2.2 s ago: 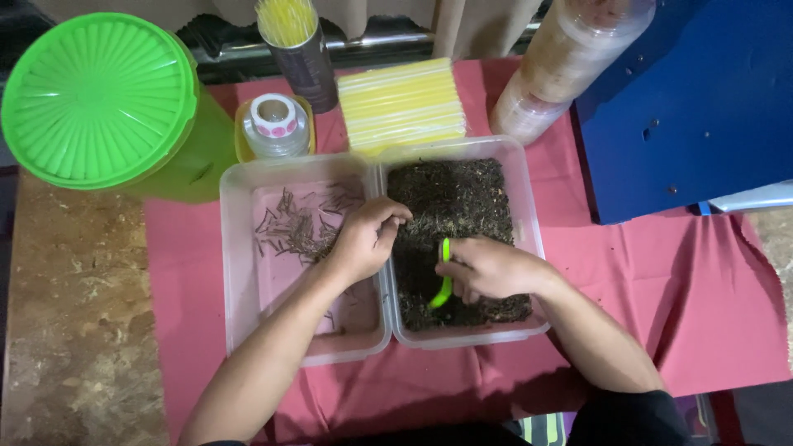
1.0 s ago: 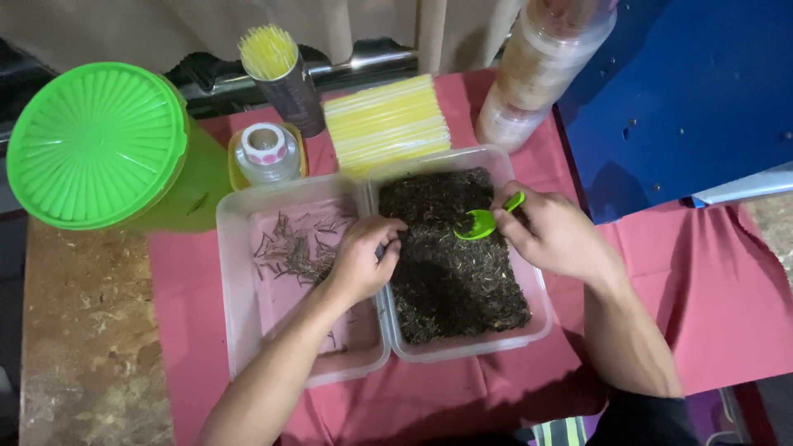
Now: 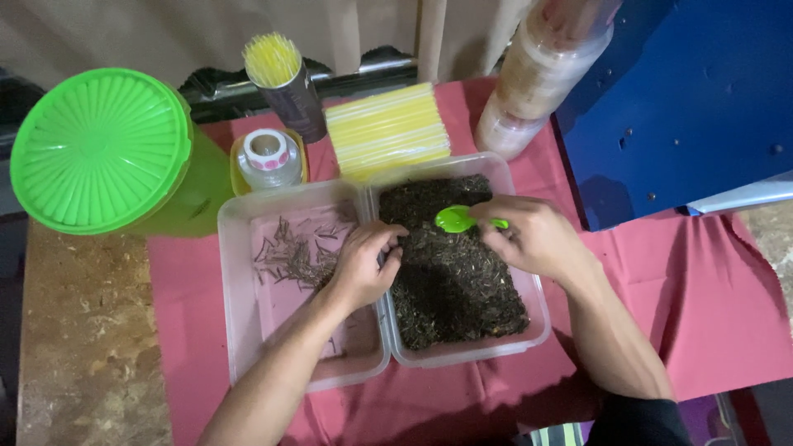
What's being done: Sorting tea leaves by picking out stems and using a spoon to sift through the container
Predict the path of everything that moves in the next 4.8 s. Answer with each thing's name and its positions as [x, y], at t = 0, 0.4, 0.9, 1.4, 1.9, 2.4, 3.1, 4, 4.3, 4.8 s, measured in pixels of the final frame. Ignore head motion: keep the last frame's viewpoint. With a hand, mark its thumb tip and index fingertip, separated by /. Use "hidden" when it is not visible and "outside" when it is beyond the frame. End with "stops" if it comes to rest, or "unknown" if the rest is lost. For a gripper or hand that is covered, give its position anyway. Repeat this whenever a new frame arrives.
green plastic spoon: [467, 219] [489, 251] [480, 251] [472, 231] [463, 246] [463, 241] [466, 249] [471, 203] [441, 200] [445, 224]
right hand: [481, 225]/[478, 227] [494, 243]/[506, 246] [484, 254]/[502, 255] [482, 231]/[476, 226] [469, 241]/[470, 241] [468, 235]/[467, 232] [474, 242]/[475, 246] [483, 205]/[472, 201] [458, 202]/[445, 192] [457, 222]/[445, 218]

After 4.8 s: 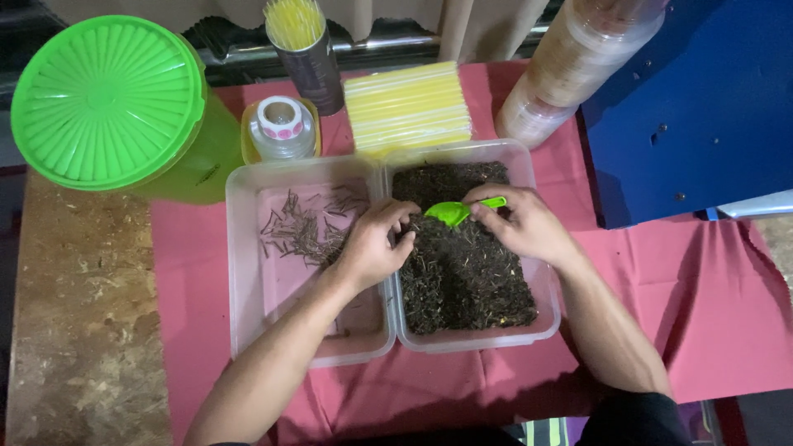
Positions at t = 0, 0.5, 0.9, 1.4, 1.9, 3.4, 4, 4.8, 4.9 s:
green plastic spoon: [462, 211] [498, 204] [509, 190] [485, 171] [467, 186] [454, 224] [455, 222] [487, 203] [494, 202]
left hand: [413, 233]/[418, 209] [409, 225]/[416, 216] [413, 229]/[414, 226] [412, 220]/[416, 213] [412, 223]/[416, 216] [423, 229]/[408, 231] [420, 226]/[409, 229] [417, 217]/[409, 224] [415, 219]/[411, 224]
right hand: [474, 209]/[462, 204] [510, 205]/[501, 197] [522, 193]/[513, 182] [497, 184]/[484, 172] [482, 189]/[469, 177] [470, 221]/[456, 207] [465, 223]/[459, 209] [494, 212]/[487, 200] [500, 210]/[494, 199]

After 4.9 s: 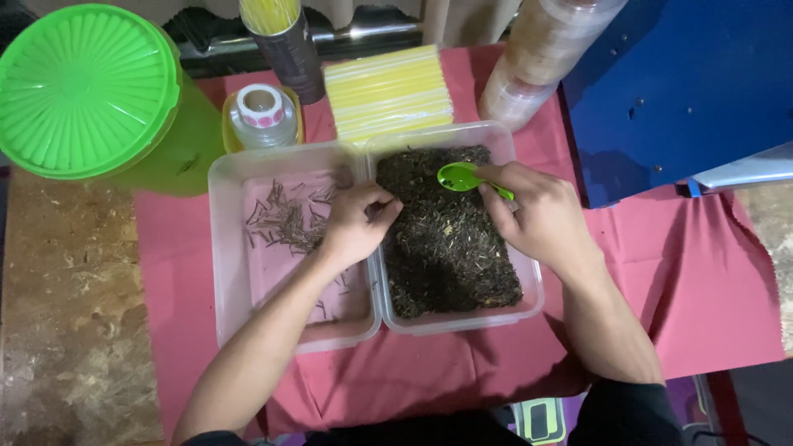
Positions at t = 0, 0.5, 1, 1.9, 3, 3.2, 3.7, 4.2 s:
green plastic spoon: [472, 180] [490, 201] [477, 208] [455, 201] [470, 189] [472, 183] [473, 184] [461, 201]
left hand: [399, 203]/[395, 208] [341, 244]/[342, 235] [424, 214]/[428, 203] [429, 209]/[414, 216] [416, 199]/[418, 196] [413, 196]/[419, 198] [399, 185]/[405, 179] [343, 221]/[349, 216]
right hand: [478, 187]/[471, 177] [500, 198]/[502, 193] [482, 199]/[484, 198] [467, 198]/[458, 192] [478, 187]/[472, 184] [481, 183]/[478, 175] [485, 184]/[477, 177] [468, 195]/[460, 188]

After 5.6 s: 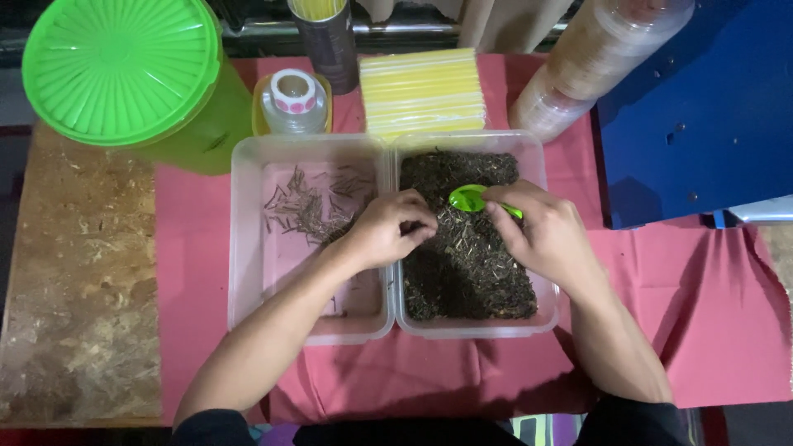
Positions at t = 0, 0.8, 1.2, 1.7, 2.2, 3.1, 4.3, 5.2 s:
green plastic spoon: [480, 201] [474, 196] [451, 231] [477, 214] [477, 215] [457, 227] [503, 212] [511, 162]
left hand: [433, 231]/[435, 230] [386, 211]/[386, 215] [398, 209]/[401, 205] [406, 185]/[416, 182] [411, 189]/[415, 183] [412, 192]/[417, 189] [428, 207]/[430, 203] [422, 196]/[431, 187]
right hand: [486, 201]/[478, 199] [485, 200]/[479, 191] [470, 216]/[458, 229] [488, 191]/[479, 207] [482, 193]/[479, 211] [460, 220]/[457, 229] [513, 217]/[506, 214] [519, 177]/[514, 168]

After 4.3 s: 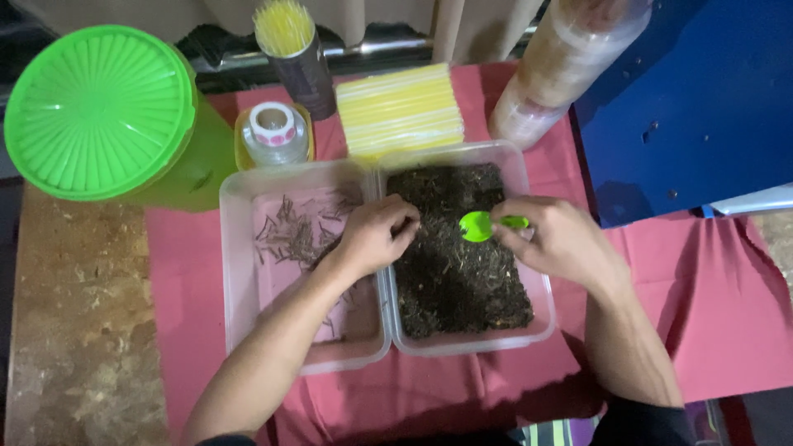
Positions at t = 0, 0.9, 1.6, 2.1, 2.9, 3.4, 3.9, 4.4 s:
green plastic spoon: [488, 224] [493, 172] [488, 187] [463, 209] [461, 180] [469, 224] [489, 218] [502, 209]
right hand: [499, 229]/[492, 226] [502, 186]/[497, 178] [494, 196]/[490, 184] [466, 217]/[459, 214] [464, 206]/[455, 200] [452, 229]/[458, 241] [492, 217]/[485, 227] [511, 214]/[498, 209]

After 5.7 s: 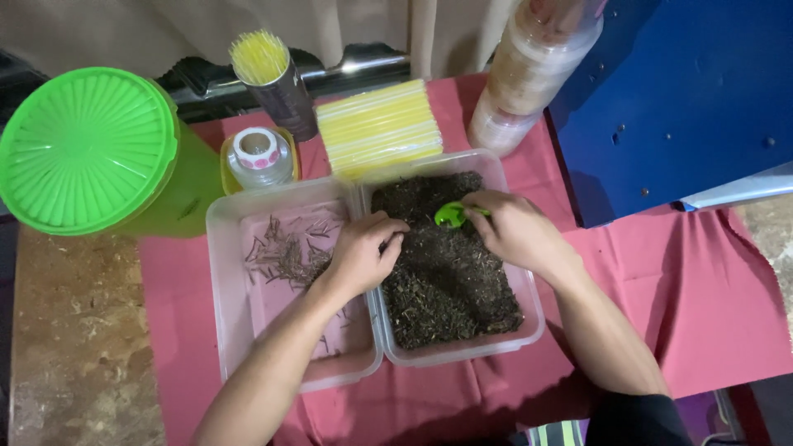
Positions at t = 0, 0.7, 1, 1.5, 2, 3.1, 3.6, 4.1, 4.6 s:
green plastic spoon: [458, 214] [441, 214] [448, 223] [453, 219] [440, 194] [463, 230] [476, 215] [458, 224] [458, 215]
left hand: [400, 234]/[408, 231] [396, 229]/[402, 214] [396, 226]/[401, 214] [401, 231]/[403, 230] [398, 230]/[402, 229] [395, 230]/[402, 227] [393, 228]/[403, 227] [420, 254]/[416, 249] [408, 231]/[407, 231]
right hand: [467, 214]/[459, 207] [446, 215]/[435, 205] [464, 221]/[448, 208] [465, 219]/[457, 209] [455, 209]/[445, 202] [476, 227]/[461, 228] [486, 217]/[485, 215] [471, 228]/[464, 221] [472, 220]/[463, 213]

